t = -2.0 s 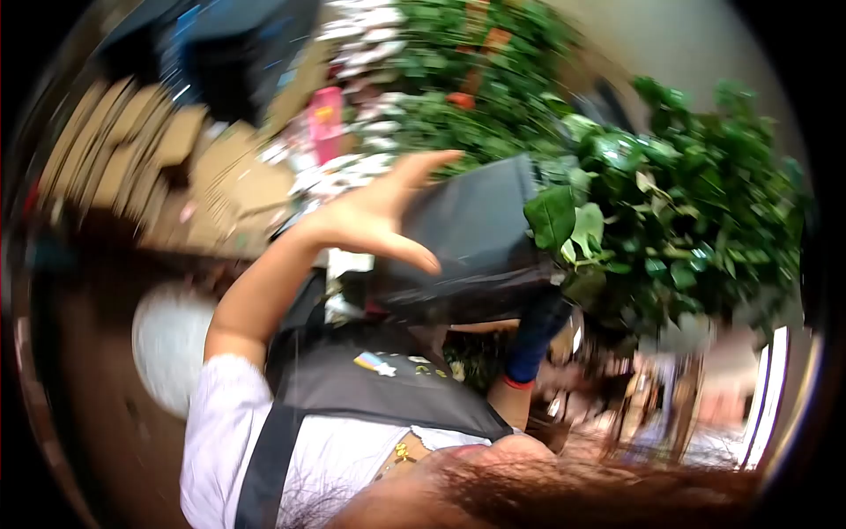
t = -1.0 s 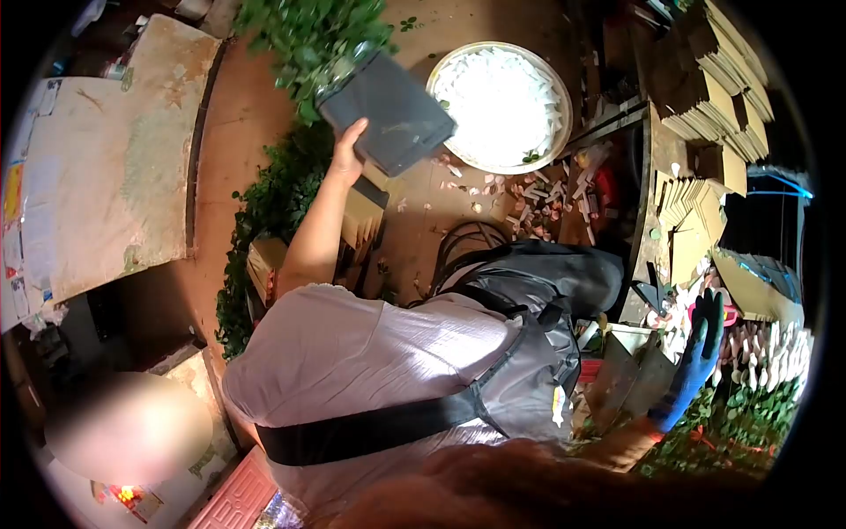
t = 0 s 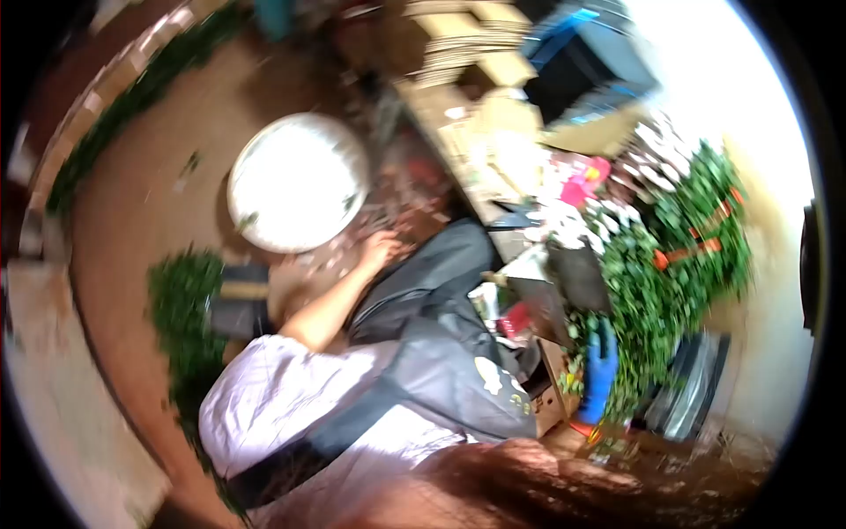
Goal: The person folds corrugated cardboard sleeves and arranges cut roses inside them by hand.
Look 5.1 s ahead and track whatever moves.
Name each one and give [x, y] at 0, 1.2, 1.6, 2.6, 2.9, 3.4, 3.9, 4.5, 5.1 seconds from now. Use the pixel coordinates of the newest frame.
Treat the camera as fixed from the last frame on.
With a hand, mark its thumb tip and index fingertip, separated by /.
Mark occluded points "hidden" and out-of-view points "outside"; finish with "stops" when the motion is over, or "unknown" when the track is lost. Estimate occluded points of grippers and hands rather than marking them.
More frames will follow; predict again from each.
corrugated cardboard sheet: hidden [536, 420] [546, 428] [688, 427] [677, 347] [571, 296] [564, 299] stops
left hand: [394, 242]/[397, 234] [560, 365]/[575, 348] [566, 391]/[585, 388] [598, 397]/[593, 393] [638, 349]/[619, 363] [526, 245]/[500, 239] [528, 306]/[555, 286] stops
right hand: [593, 337]/[602, 322] [518, 418]/[519, 415] [519, 435]/[517, 438] [697, 455]/[713, 442] [730, 378]/[738, 366] [598, 274]/[602, 277] [609, 287]/[625, 266] [537, 313]/[543, 292] [596, 298]/[582, 285]

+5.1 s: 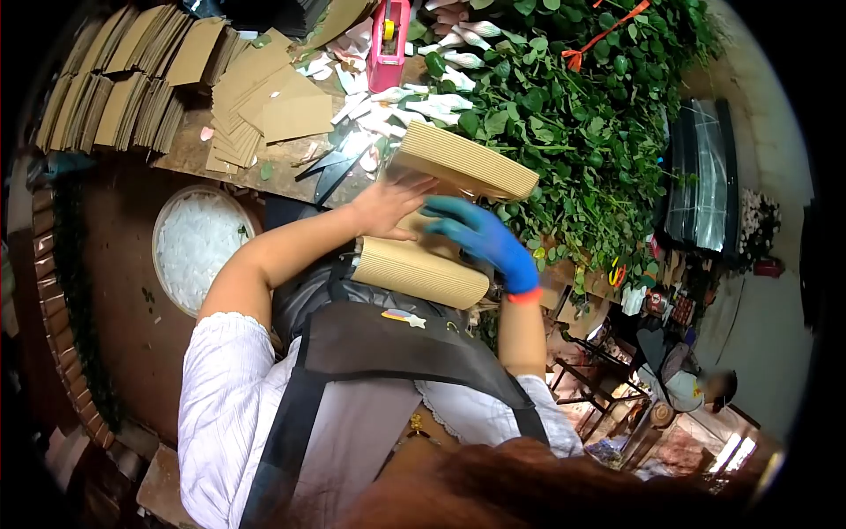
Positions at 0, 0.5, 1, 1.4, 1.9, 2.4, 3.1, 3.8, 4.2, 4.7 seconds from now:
corrugated cardboard sheet: [436, 227] [441, 224] [436, 241] [451, 189] [428, 222] [429, 219] stops
small cardboard card: [297, 118] [297, 118] [297, 118] [291, 115] [411, 211] [423, 222] [467, 222] stops
long-stemmed rose: hidden hidden hidden hidden hidden hidden hidden [582, 147] [571, 106] [505, 173]
left hand: [414, 237]/[432, 189] [412, 239]/[430, 191] [415, 242]/[437, 201] [421, 221]/[435, 187] [410, 221]/[421, 196] [397, 218]/[395, 213] [396, 238]/[411, 223] stops
right hand: [445, 228]/[431, 207] [515, 257]/[512, 231] [342, 191]/[319, 155] [305, 140]/[294, 116] [426, 212]/[431, 224] [420, 211]/[428, 228] [502, 223]/[492, 221] [592, 163]/[600, 151] [594, 112]/[591, 93] [518, 193]/[519, 189]

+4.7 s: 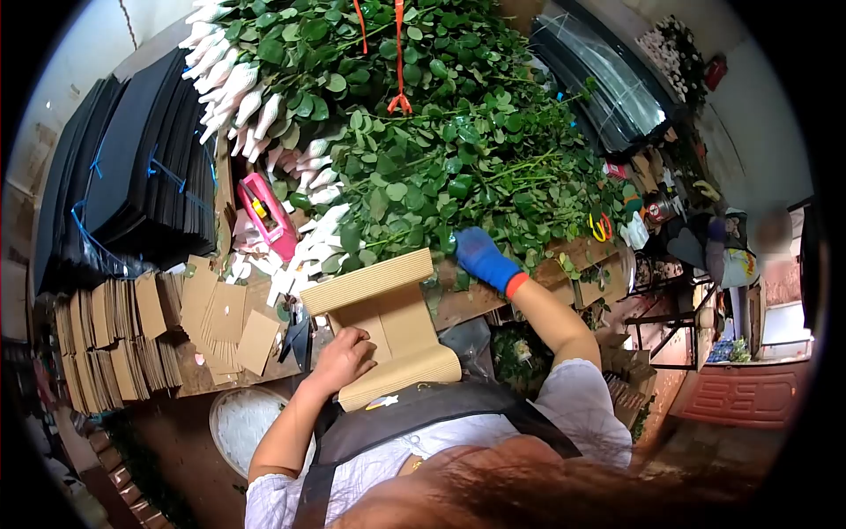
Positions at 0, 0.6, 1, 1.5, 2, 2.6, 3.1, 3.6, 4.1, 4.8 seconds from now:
long-stemmed rose: hidden hidden [427, 154] [386, 167] [430, 289] [446, 329] [433, 328] [440, 321] stops
long-stemmed rose: hidden hidden hidden hidden hidden hidden hidden [406, 180] [443, 332] [441, 335]
left hand: [371, 364]/[371, 348] [372, 363]/[372, 348] [372, 362]/[371, 349] [373, 363]/[371, 349] [375, 364]/[373, 345] [375, 362]/[373, 346] [366, 348]/[361, 335] [369, 347]/[367, 335] [369, 336]/[371, 328] [375, 357]/[373, 343]
right hand: [454, 248]/[452, 244] [460, 259]/[456, 238] [422, 153]/[420, 144] [424, 168]/[391, 152] [470, 268]/[447, 264] [461, 327]/[451, 318] [461, 303]/[452, 291] [422, 170]/[409, 160] [480, 315]/[465, 309] [419, 147]/[421, 137]

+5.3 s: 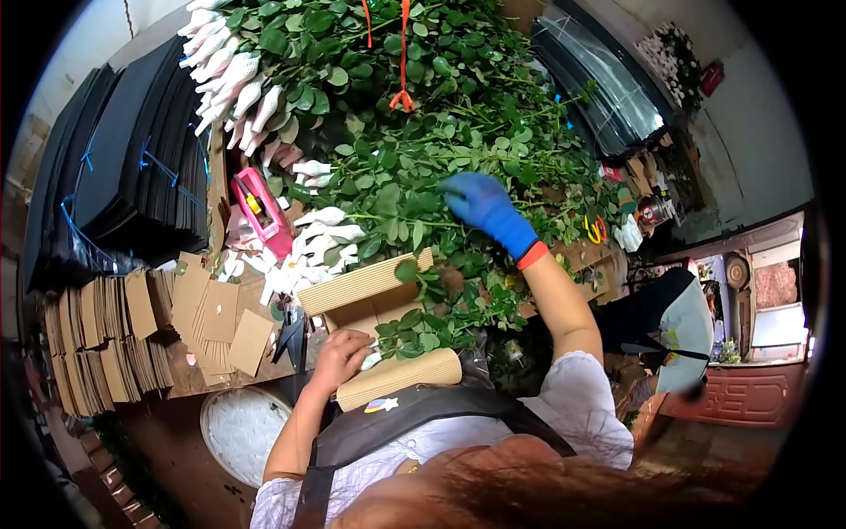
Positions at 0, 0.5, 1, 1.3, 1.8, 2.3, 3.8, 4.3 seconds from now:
corrugated cardboard sheet: [383, 324] [383, 322] [385, 325] [385, 325] [384, 325] [387, 344] stops
long-stemmed rose: [423, 153] [424, 154] [429, 277] [450, 308] [444, 317] hidden hidden hidden
long-stemmed rose: hidden hidden hidden hidden [432, 146] [448, 301] [458, 307] [458, 307]
left hand: [369, 351]/[370, 342] [368, 348]/[369, 343] [367, 347]/[360, 331] [370, 350]/[357, 317] [366, 347]/[367, 329] [365, 337]/[340, 307] [367, 339]/[359, 319] [367, 337]/[359, 317]
right hand: [448, 201]/[441, 183] [446, 160]/[441, 146] [499, 260]/[488, 249] [487, 297]/[483, 293] [451, 142]/[445, 128] [484, 287]/[481, 283] [463, 191]/[455, 178] [486, 164]/[475, 164]

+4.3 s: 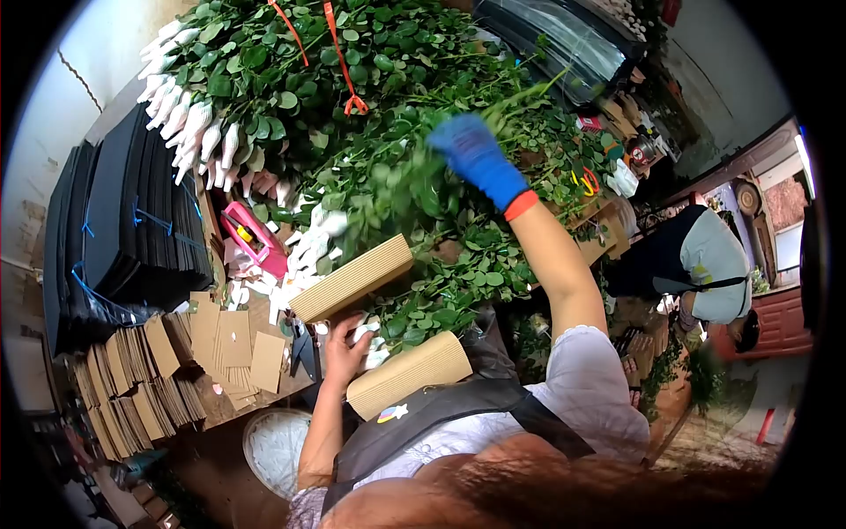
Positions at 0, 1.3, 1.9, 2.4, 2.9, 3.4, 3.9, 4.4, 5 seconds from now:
long-stemmed rose: [423, 165] [417, 284] [405, 280] [409, 277] [406, 281] [408, 287] [407, 289] [392, 295] [392, 295]
white mesh bud sleeves: hidden [355, 331] [351, 316] [312, 335] [324, 336] [339, 346] [344, 359] [341, 385] [294, 422]
left hand: [370, 334]/[359, 317] [360, 333]/[353, 317] [362, 324]/[342, 315] [305, 339]/[313, 343] [331, 333]/[332, 335] [346, 336]/[345, 338] [353, 351]/[350, 356] [356, 369]/[344, 361] [292, 427]/[292, 433]
right hand: [444, 142]/[434, 144] [449, 273]/[436, 257] [378, 306]/[388, 293] [376, 309]/[376, 288] [378, 314]/[375, 293] [386, 327]/[378, 294] [394, 335]/[376, 298] [392, 348]/[397, 344] [404, 338]/[409, 336]

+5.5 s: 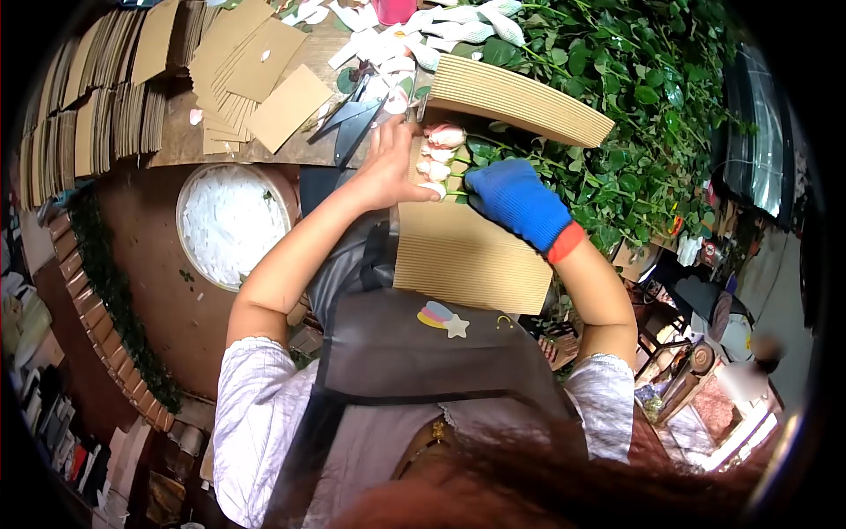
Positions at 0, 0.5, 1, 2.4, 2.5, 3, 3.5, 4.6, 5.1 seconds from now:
corrugated cardboard sheet: [482, 201] [482, 201] [482, 201] [482, 201] [482, 201] [486, 170] [499, 176] [468, 258] [468, 258]
corrugated cardboard sheet: hidden hidden hidden outside outside outside hidden [506, 102] [503, 88]
left hand: [434, 196]/[417, 124] [437, 179]/[424, 136] [437, 179]/[428, 137] [445, 150]/[436, 124] [442, 149]/[432, 128] [342, 46]/[323, 41] outside [415, 159]/[391, 170] [460, 181]/[483, 139]
right hand: [473, 190]/[476, 186] [465, 173]/[472, 163] [456, 164]/[463, 157] [464, 139]/[462, 131] [463, 133]/[457, 117] [457, 253]/[453, 217] [474, 258]/[476, 217] [516, 202]/[510, 186] [480, 206]/[470, 193]

